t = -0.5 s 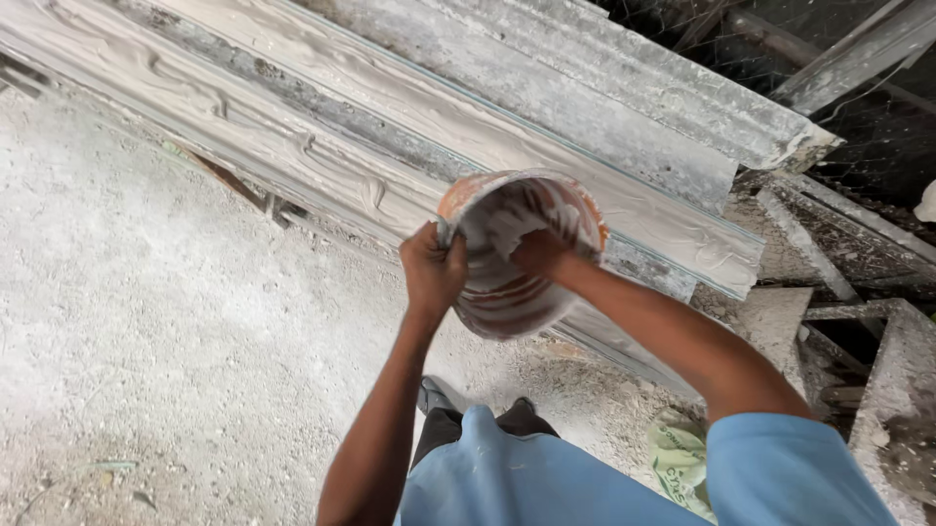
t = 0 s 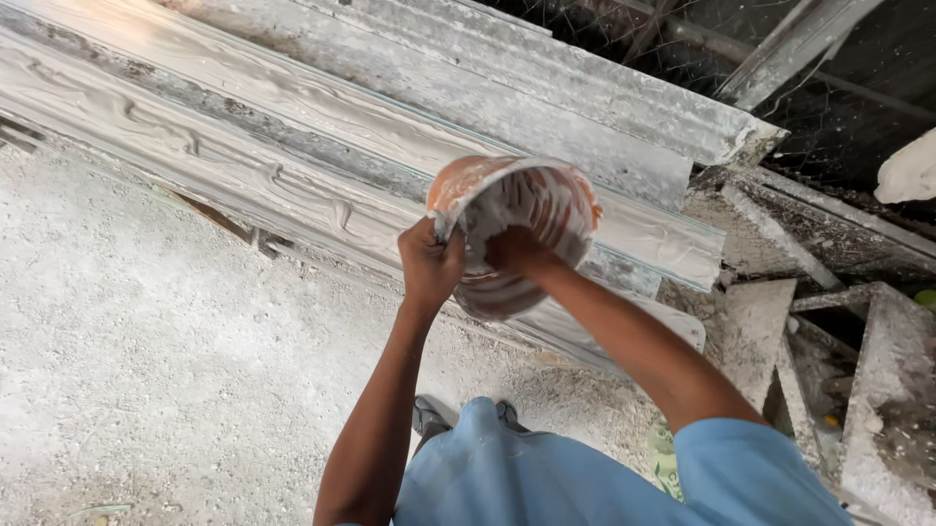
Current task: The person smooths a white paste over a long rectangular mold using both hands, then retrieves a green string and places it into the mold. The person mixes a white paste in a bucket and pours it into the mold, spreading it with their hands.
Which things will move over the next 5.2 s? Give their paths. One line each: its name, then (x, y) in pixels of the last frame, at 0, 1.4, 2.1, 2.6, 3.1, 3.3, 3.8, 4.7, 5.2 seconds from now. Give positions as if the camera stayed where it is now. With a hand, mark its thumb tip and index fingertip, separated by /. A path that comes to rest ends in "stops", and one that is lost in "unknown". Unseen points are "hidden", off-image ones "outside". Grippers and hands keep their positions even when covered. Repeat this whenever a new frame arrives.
orange plastic bucket: (512, 234) (616, 229) (427, 261) (375, 297) (300, 350) (244, 345) (91, 295) outside outside
left hand: (456, 231)/(458, 238) (643, 305)/(641, 298) (400, 319)/(407, 336) (339, 362)/(350, 378) (270, 429)/(283, 441) (200, 426)/(219, 443) outside/(13, 363) outside outside
right hand: (494, 257)/(503, 256) (553, 292)/(557, 305) (597, 284)/(606, 300) (627, 352)/(641, 357) (511, 312)/(502, 291) (453, 286)/(439, 265) (292, 208)/(297, 200) (125, 35)/(121, 35) (40, 7)/(46, 10)

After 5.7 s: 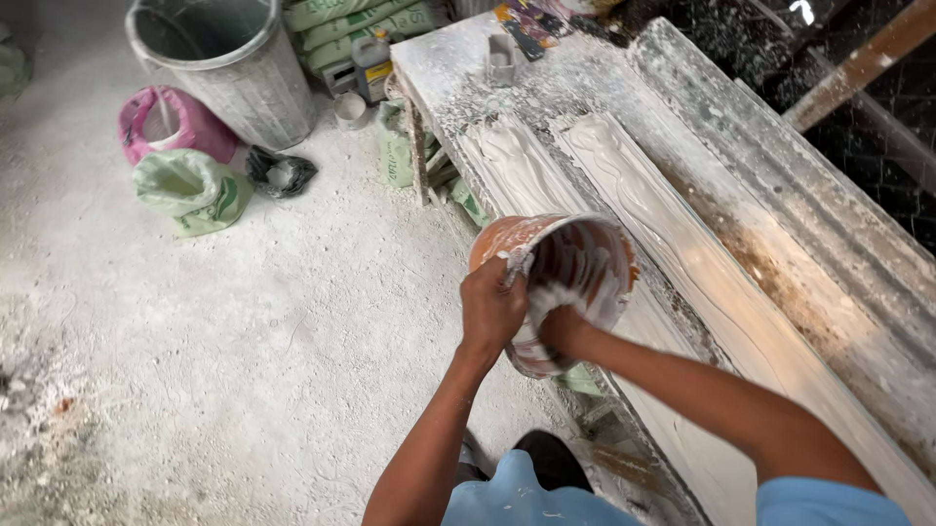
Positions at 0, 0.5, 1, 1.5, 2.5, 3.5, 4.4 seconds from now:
orange plastic bucket: (556, 285) (546, 189) (422, 36) outside outside stops
dark flat scraper: (524, 39) (524, 39) (524, 39) (524, 39) (517, 21) (592, 136) (580, 105)
left hand: (523, 277)/(518, 276) (527, 197)/(527, 193) (379, 61)/(373, 60) (418, 3)/(408, 7) (554, 32)/(546, 25) (591, 107)/(590, 90) (576, 116)/(577, 114)
right hand: (534, 313)/(536, 317) (501, 243)/(497, 253) (585, 178)/(575, 182) (611, 170)/(605, 190) (647, 201)/(627, 215) (612, 138)/(614, 128) (602, 121)/(611, 114)

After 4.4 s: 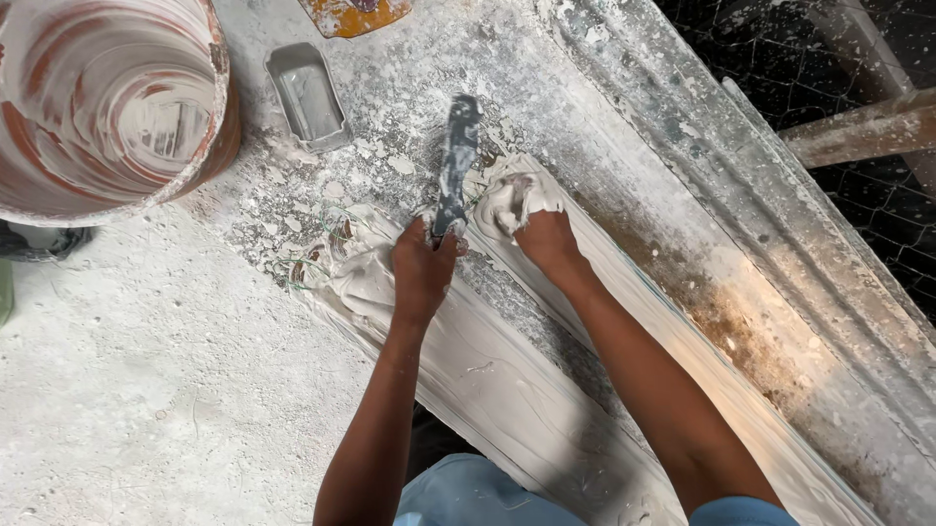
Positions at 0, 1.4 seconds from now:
dark flat scraper: (456, 168) (511, 183)
left hand: (455, 233)/(455, 225) (483, 234)/(481, 217)
right hand: (497, 211)/(507, 189) (522, 199)/(550, 133)

